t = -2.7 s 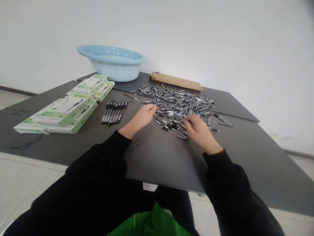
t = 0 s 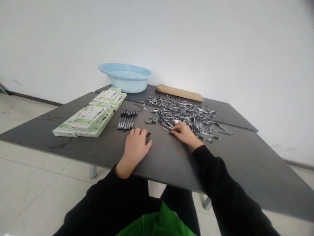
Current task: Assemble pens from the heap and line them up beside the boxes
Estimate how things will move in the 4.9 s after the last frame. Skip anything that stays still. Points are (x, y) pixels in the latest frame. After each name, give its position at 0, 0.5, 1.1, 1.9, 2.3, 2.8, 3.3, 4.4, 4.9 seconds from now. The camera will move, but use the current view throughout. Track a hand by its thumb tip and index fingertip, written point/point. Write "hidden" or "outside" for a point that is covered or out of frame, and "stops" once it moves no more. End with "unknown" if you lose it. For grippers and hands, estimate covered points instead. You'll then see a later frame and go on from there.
clear pen with black grip: (147, 136) (148, 136) (156, 138) (156, 139) (156, 139) (157, 140) (176, 124) (176, 131) (175, 130)
left hand: (150, 140)/(146, 137) (146, 139)/(145, 139) (154, 139)/(155, 141) (155, 141)/(155, 142) (156, 141)/(156, 143) (159, 143)/(157, 144) (179, 127)/(178, 128) (177, 124)/(183, 132) (177, 124)/(180, 131)
right hand: (173, 132)/(171, 132) (173, 131)/(172, 133) (175, 127)/(173, 129) (168, 134)/(168, 133) (167, 136)/(167, 135) (167, 135)/(166, 136) (188, 119)/(186, 122) (188, 119)/(187, 126) (189, 118)/(188, 125)

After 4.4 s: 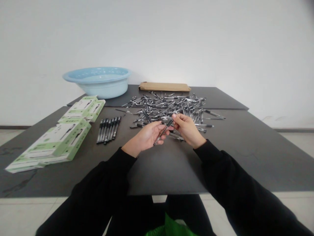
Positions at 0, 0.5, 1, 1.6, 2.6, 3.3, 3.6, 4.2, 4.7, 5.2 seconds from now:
clear pen with black grip: (164, 130) (163, 129) (162, 128) (165, 128) (167, 125) (115, 103) (107, 106) (107, 103) (148, 120) (160, 127)
left hand: (164, 122)/(172, 130) (164, 122)/(168, 130) (163, 122)/(165, 128) (167, 125)/(171, 131) (170, 127)/(168, 134) (118, 102)/(121, 107) (110, 104)/(114, 108) (111, 104)/(115, 108) (148, 119)/(152, 124) (160, 127)/(161, 134)
right hand: (173, 115)/(175, 122) (174, 114)/(176, 120) (174, 113)/(176, 120) (175, 113)/(176, 120) (174, 115)/(175, 119) (154, 125)/(148, 123) (135, 124)/(133, 124) (129, 126)/(130, 126) (174, 106)/(173, 104) (173, 109)/(171, 110)

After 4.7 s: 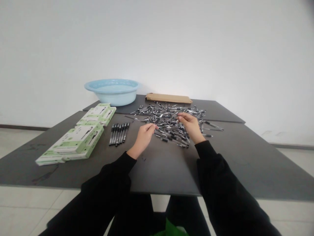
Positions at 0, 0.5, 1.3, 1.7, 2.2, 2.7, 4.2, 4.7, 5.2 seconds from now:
clear pen with black grip: (155, 127) (165, 133) (164, 133) (164, 132) (156, 128) (139, 135) (129, 132) stops
left hand: (155, 125)/(158, 130) (165, 133)/(165, 139) (164, 133)/(165, 138) (163, 133)/(164, 139) (155, 129)/(157, 135) (136, 138)/(137, 137) (113, 136)/(112, 133) (116, 138)/(113, 133) (117, 139)/(116, 134)
right hand: (178, 116)/(177, 114) (176, 118)/(175, 119) (172, 121)/(172, 122) (170, 122)/(171, 123) (164, 124)/(166, 119) (138, 132)/(143, 139) (130, 132)/(129, 128) stops

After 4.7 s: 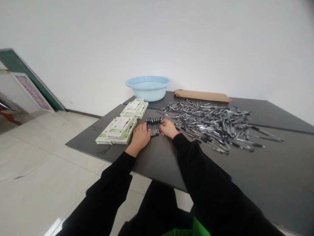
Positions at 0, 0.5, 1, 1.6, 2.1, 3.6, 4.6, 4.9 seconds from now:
left hand: (149, 129)/(147, 125) (150, 130)/(149, 126) (151, 130)/(150, 126) (152, 131)/(152, 126) (154, 131)/(154, 125) (152, 130)/(150, 124) (172, 130)/(170, 123) (187, 136)/(184, 126)
right hand: (161, 126)/(159, 123) (161, 127)/(160, 123) (161, 127)/(160, 123) (161, 127)/(159, 123) (161, 127)/(159, 123) (158, 124)/(160, 123) (182, 130)/(180, 127) (195, 135)/(194, 134)

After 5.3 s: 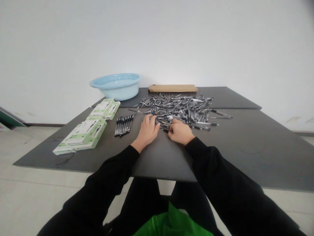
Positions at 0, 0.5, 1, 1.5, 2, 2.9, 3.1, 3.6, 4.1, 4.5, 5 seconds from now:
clear pen barrel with black grip: hidden (152, 121) (157, 120) (150, 126) (152, 128) (147, 128) (146, 126) (153, 126) (153, 128) (153, 129) (152, 132)
thin ink refill: hidden hidden hidden hidden hidden (168, 123) (170, 117) (171, 111) stops
left hand: (158, 124)/(157, 117) (155, 120)/(157, 118) (162, 121)/(165, 123) (149, 115)/(150, 119) (151, 118)/(153, 123) (151, 115)/(151, 120) (152, 115)/(152, 121) (160, 121)/(162, 126) (162, 122)/(162, 128) stops
right hand: (170, 131)/(170, 132) (166, 126)/(166, 128) (162, 123)/(162, 126) (165, 126)/(164, 127) (166, 127)/(165, 129) (167, 122)/(166, 125) (171, 117)/(168, 117) (173, 108)/(175, 110) (166, 111)/(169, 113) stops

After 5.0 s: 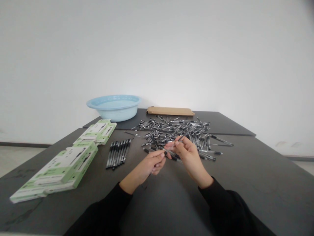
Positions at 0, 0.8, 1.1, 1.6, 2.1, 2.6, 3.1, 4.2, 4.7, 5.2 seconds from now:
clear pen barrel with black grip: (155, 165) (158, 166) (158, 167) (159, 167) (159, 166) (157, 169) (155, 170) (149, 158) stops
thin ink refill: (177, 142) (177, 143) (177, 144) (178, 145) (175, 147) (169, 150) hidden hidden hidden hidden
left hand: (167, 154)/(169, 159) (167, 156)/(169, 162) (167, 157)/(170, 163) (167, 157)/(170, 164) (168, 157)/(170, 160) (168, 156)/(171, 152) (167, 153)/(165, 157) (152, 145)/(156, 149) stops
right hand: (175, 141)/(177, 142) (176, 142)/(177, 144) (176, 142)/(178, 144) (176, 144)/(178, 145) (171, 147)/(173, 148) (167, 150)/(165, 154) (164, 153)/(161, 150) (169, 133)/(166, 134) (168, 136)/(167, 137) (167, 137)/(166, 137)

